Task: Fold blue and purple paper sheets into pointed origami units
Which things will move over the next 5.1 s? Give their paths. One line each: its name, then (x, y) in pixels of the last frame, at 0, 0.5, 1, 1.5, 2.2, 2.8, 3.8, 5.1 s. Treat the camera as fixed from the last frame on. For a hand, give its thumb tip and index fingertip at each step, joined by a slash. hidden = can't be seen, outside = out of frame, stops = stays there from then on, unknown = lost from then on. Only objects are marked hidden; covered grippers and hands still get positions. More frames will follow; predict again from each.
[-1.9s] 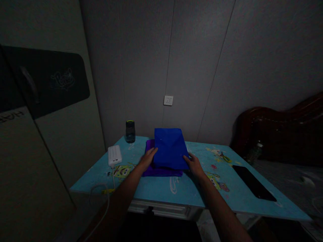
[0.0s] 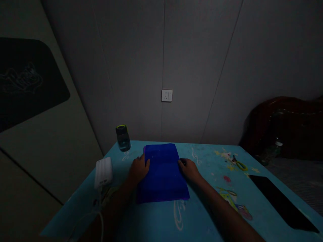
blue paper sheet: (162, 171) (167, 169) (170, 165) (173, 166) (161, 168) (158, 160) (176, 175) (173, 166)
purple paper sheet: (163, 200) hidden hidden hidden (182, 174) (178, 151) (164, 150) (164, 150)
left hand: (151, 160)/(149, 155) (154, 160)/(154, 160) (156, 163)/(154, 161) (156, 159)/(156, 160) (144, 155)/(146, 151) (141, 150)/(143, 154) (159, 158)/(161, 156) (159, 162)/(161, 154)
right hand: (177, 160)/(176, 160) (181, 160)/(179, 158) (184, 160)/(188, 157) (185, 156)/(184, 154) (178, 154)/(174, 155) (177, 153)/(178, 156) (189, 159)/(190, 159) (187, 162)/(187, 160)

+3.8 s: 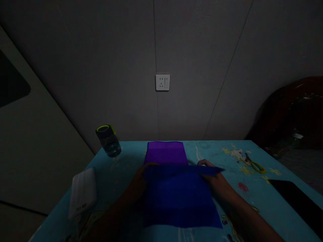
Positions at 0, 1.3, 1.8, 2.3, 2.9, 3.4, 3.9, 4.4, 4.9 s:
blue paper sheet: (180, 194) (175, 178) (173, 184) (173, 180) (175, 184) (173, 184) (172, 179) (177, 171) (180, 171)
left hand: (155, 171)/(158, 166) (157, 174)/(159, 162) (166, 191)/(173, 181) (167, 203)/(171, 182) (160, 184)/(169, 178) (163, 192)/(161, 181) (155, 179)/(161, 170) (155, 176)/(157, 174) (159, 178)/(159, 176)
right hand: (197, 171)/(198, 168) (193, 172)/(193, 168) (184, 188)/(177, 178) (184, 194)/(179, 185) (184, 179)/(184, 175) (192, 186)/(187, 180) (194, 181)/(186, 174) (203, 169)/(197, 162) (208, 166)/(200, 162)

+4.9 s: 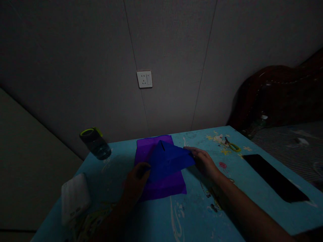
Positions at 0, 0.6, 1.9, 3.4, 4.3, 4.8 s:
blue paper sheet: (168, 161) (169, 168) (166, 158) (162, 155) (161, 157) (158, 155)
left hand: (149, 171)/(150, 169) (145, 169)/(147, 166) (147, 168)/(146, 162) (147, 167)/(146, 162) (153, 173)/(153, 163) (165, 183)/(170, 170)
right hand: (190, 153)/(184, 150) (186, 155)/(186, 155) (184, 160)/(185, 158) (181, 157)/(182, 157) (172, 167)/(172, 159) (170, 168)/(166, 166)

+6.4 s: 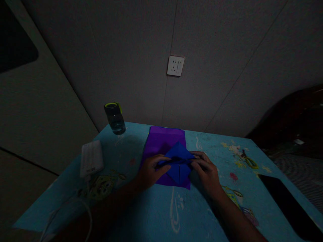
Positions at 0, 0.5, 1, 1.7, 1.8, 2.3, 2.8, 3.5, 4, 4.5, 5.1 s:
blue paper sheet: (178, 163) (176, 168) (176, 161) (179, 165) (179, 167) (179, 177) (176, 168) (178, 170) (178, 170) (179, 170) (175, 166)
left hand: (169, 166)/(171, 161) (166, 159)/(169, 156) (170, 166)/(168, 147) (171, 168)/(172, 165) (172, 171)/(172, 170) (175, 179)/(170, 182) (174, 167)/(173, 169) (176, 171)/(173, 169) (175, 168)/(172, 165) (175, 171)/(175, 168) (170, 165)/(168, 160)
right hand: (191, 162)/(187, 163) (187, 162)/(187, 161) (190, 160)/(188, 153) (191, 165)/(190, 162) (192, 164)/(190, 164) (186, 167)/(190, 173) (182, 169)/(173, 165) (181, 173)/(173, 164) (182, 171)/(175, 163) (184, 171)/(176, 160) (181, 172)/(172, 164)

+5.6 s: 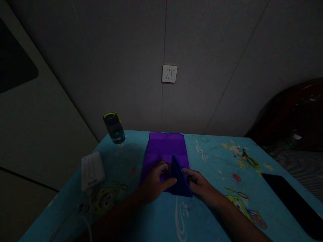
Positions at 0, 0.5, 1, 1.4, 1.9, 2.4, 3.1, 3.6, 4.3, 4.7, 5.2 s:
blue paper sheet: (180, 179) (179, 173) (180, 178) (180, 190) (178, 192) (180, 193) (182, 171) (186, 183) (182, 177) (182, 176) (178, 183)
left hand: (177, 180)/(175, 175) (173, 172)/(171, 165) (175, 182)/(176, 182) (178, 195)/(174, 194) (175, 196)/(174, 176) (178, 190)/(177, 182) (164, 170)/(171, 168) (178, 201)/(183, 184) (182, 185)/(183, 195) (182, 185)/(182, 197) (176, 179)/(179, 172)
right hand: (187, 184)/(174, 172) (188, 189)/(180, 158) (182, 182)/(182, 180) (182, 190)/(192, 199) (179, 187)/(189, 195) (178, 188)/(182, 193) (202, 164)/(198, 163) (191, 169)/(190, 170) (187, 171)/(185, 180) (189, 167)/(184, 177) (189, 165)/(183, 157)

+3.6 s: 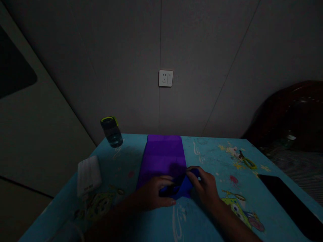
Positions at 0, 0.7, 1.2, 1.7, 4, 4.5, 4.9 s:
blue paper sheet: (182, 186) (178, 180) (178, 179) (174, 186) (167, 161) (231, 150) (230, 152)
left hand: (174, 204)/(179, 187) (178, 188)/(179, 199) (178, 188)/(178, 200) (172, 182)/(175, 175) (160, 165)/(165, 164) (163, 169)/(164, 171) (163, 170)/(164, 172)
right hand: (187, 172)/(186, 172) (182, 174)/(181, 183) (184, 170)/(180, 180) (185, 167)/(179, 160) (178, 182)/(176, 179) (235, 163)/(234, 162) (235, 165)/(237, 159)

